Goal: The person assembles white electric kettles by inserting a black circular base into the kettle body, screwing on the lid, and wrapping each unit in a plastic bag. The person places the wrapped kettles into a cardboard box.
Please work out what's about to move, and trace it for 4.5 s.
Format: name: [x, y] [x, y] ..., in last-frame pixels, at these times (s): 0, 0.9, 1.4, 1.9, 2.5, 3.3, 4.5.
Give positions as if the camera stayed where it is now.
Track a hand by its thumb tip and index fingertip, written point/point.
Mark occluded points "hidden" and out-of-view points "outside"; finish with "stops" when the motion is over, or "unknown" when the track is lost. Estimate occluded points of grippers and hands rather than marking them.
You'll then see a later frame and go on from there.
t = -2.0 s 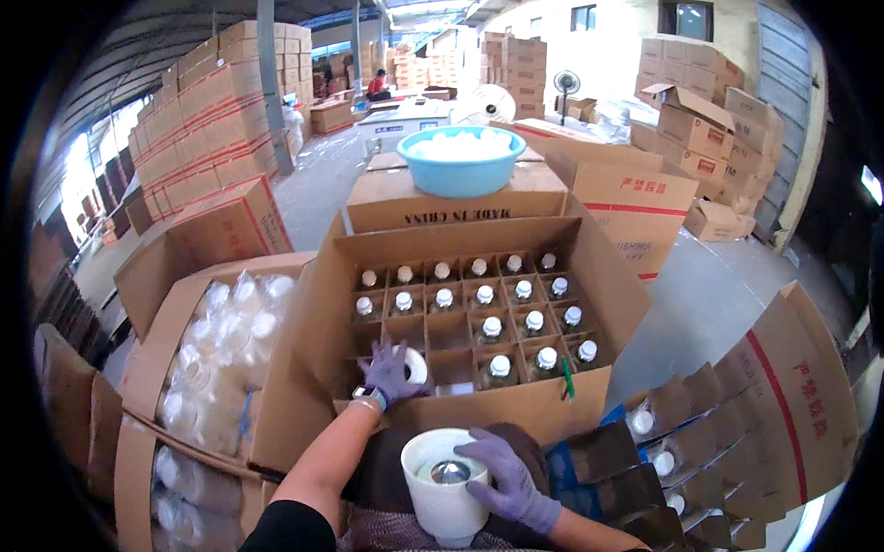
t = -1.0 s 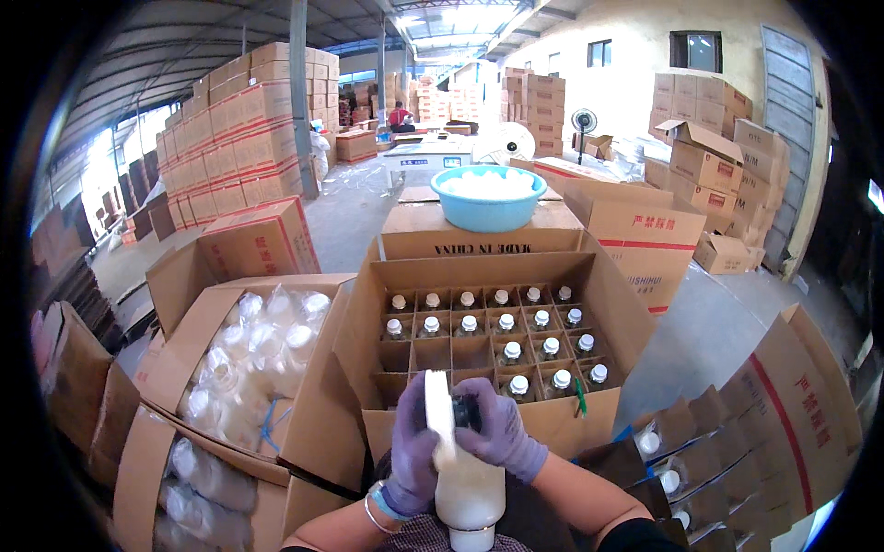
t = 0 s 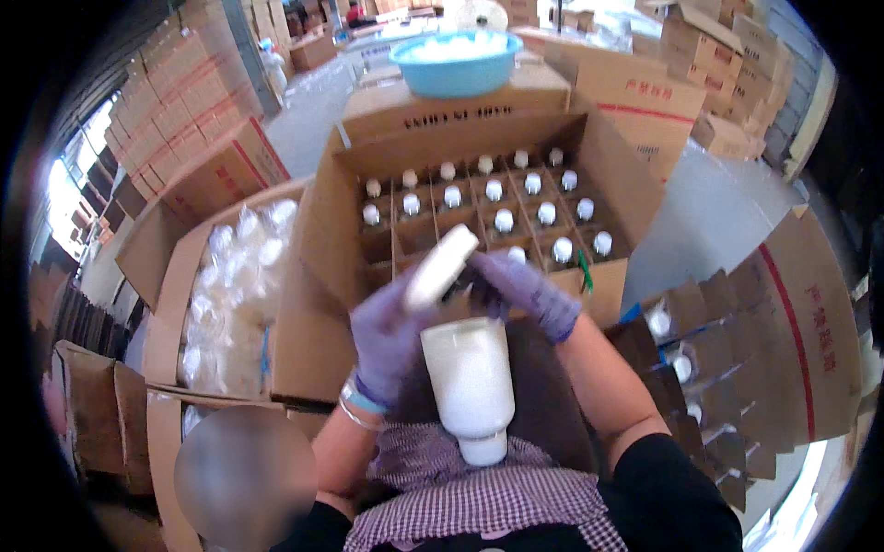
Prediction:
white kettle body: [470, 386] [481, 401] [473, 387] [473, 411] [464, 450] [491, 441] [487, 412]
round white base with black center: [443, 269] [470, 325] [466, 317] [465, 357] [475, 458] [512, 439] [480, 352]
left hand: [439, 310]/[421, 269] [487, 379]/[484, 341] [432, 314]/[433, 309] [421, 352]/[440, 355] [493, 371]/[510, 354] [485, 449]/[478, 394] [457, 369]/[456, 352]
right hand: [463, 268]/[460, 285] [478, 336]/[457, 331] [494, 316]/[479, 310] [492, 337]/[471, 337] [507, 495]/[460, 481] [527, 449]/[464, 385] [484, 371]/[481, 342]

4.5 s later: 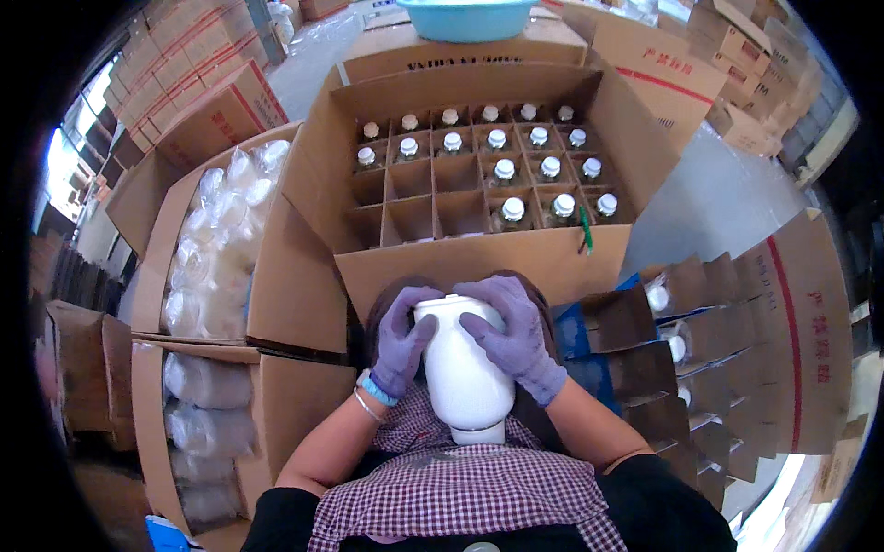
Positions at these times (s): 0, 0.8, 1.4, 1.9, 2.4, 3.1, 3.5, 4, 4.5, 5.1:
white kettle body: [467, 370] [457, 369] [454, 355] [458, 348] [451, 353] [466, 350] [448, 429] [498, 401] [462, 409] [470, 388]
round white base with black center: [459, 299] [447, 307] [442, 301] [445, 303] [445, 312] [460, 300] [460, 446] [535, 375] [497, 371] [516, 345]
left hand: [435, 320]/[436, 301] [413, 321]/[433, 308] [404, 305]/[422, 300] [400, 299]/[428, 305] [398, 289]/[441, 299] [408, 276]/[428, 269] [514, 372]/[532, 349] [468, 377]/[431, 331] [448, 447]/[431, 377] [474, 410]/[451, 355]
right hand: [464, 324]/[463, 291] [463, 331]/[450, 307] [491, 317]/[474, 287] [495, 309]/[473, 286] [479, 321]/[467, 296] [507, 311]/[494, 294] [518, 506]/[422, 513] [524, 416]/[499, 339] [498, 431]/[454, 343] [502, 378]/[488, 287]

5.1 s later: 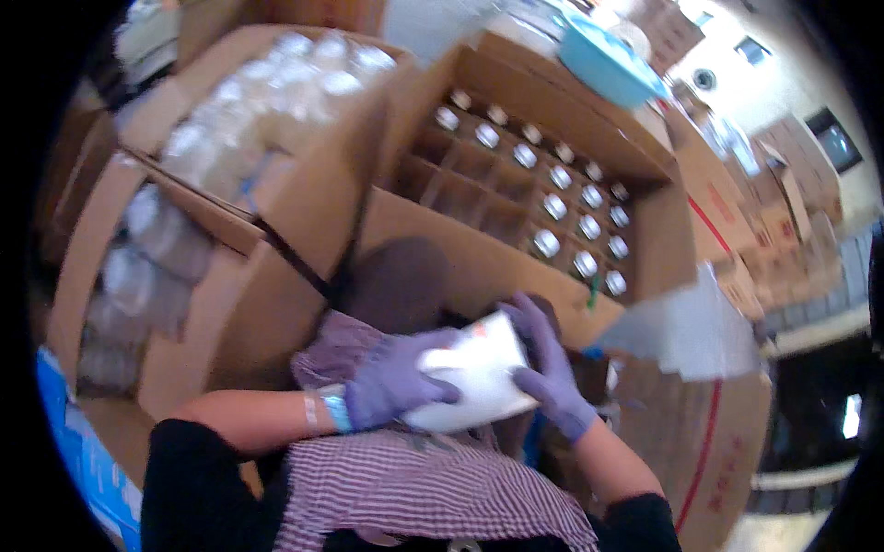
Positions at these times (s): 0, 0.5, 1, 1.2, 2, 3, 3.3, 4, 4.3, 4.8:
white kettle body: [470, 375] [472, 337] [474, 322] [474, 325] [474, 325] [506, 308] [540, 342] [629, 538] [584, 500] hidden
round white base with black center: [521, 356] [515, 299] [500, 280] [491, 268] [491, 268] hidden hidden hidden hidden hidden
clear plastic bag: [331, 94] [331, 94] [371, 31] outside [557, 135] [519, 291] [551, 323] [624, 528] [582, 496] hidden
left hand: [461, 396]/[453, 337] [336, 128]/[328, 120] outside/[356, 7] unknown
right hand: [511, 378]/[521, 296] [514, 341]/[525, 309] [505, 324]/[513, 289] [501, 258]/[558, 186] [568, 172]/[569, 153] [442, 404]/[472, 358] [438, 408]/[513, 352] outside [581, 505]/[599, 506] [624, 417]/[640, 410]

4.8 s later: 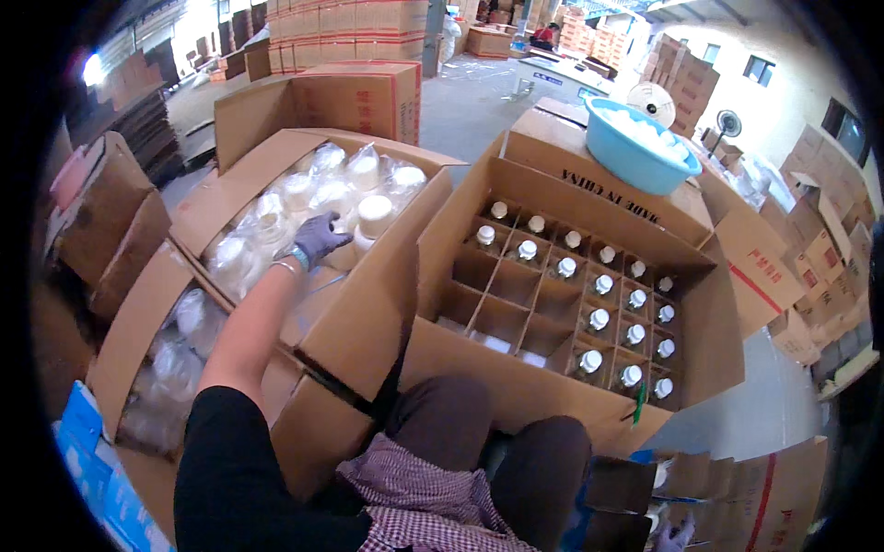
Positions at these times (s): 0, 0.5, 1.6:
white kettle body: [370, 235] [351, 211] [365, 334]
white kettle lid: [374, 210] [343, 181] [606, 358]
left hand: [349, 234]/[332, 211] [366, 203]/[333, 163] [332, 315]/[301, 268]
right hand: [669, 518]/[688, 508] [610, 461]/[639, 431] [584, 367]/[622, 349]

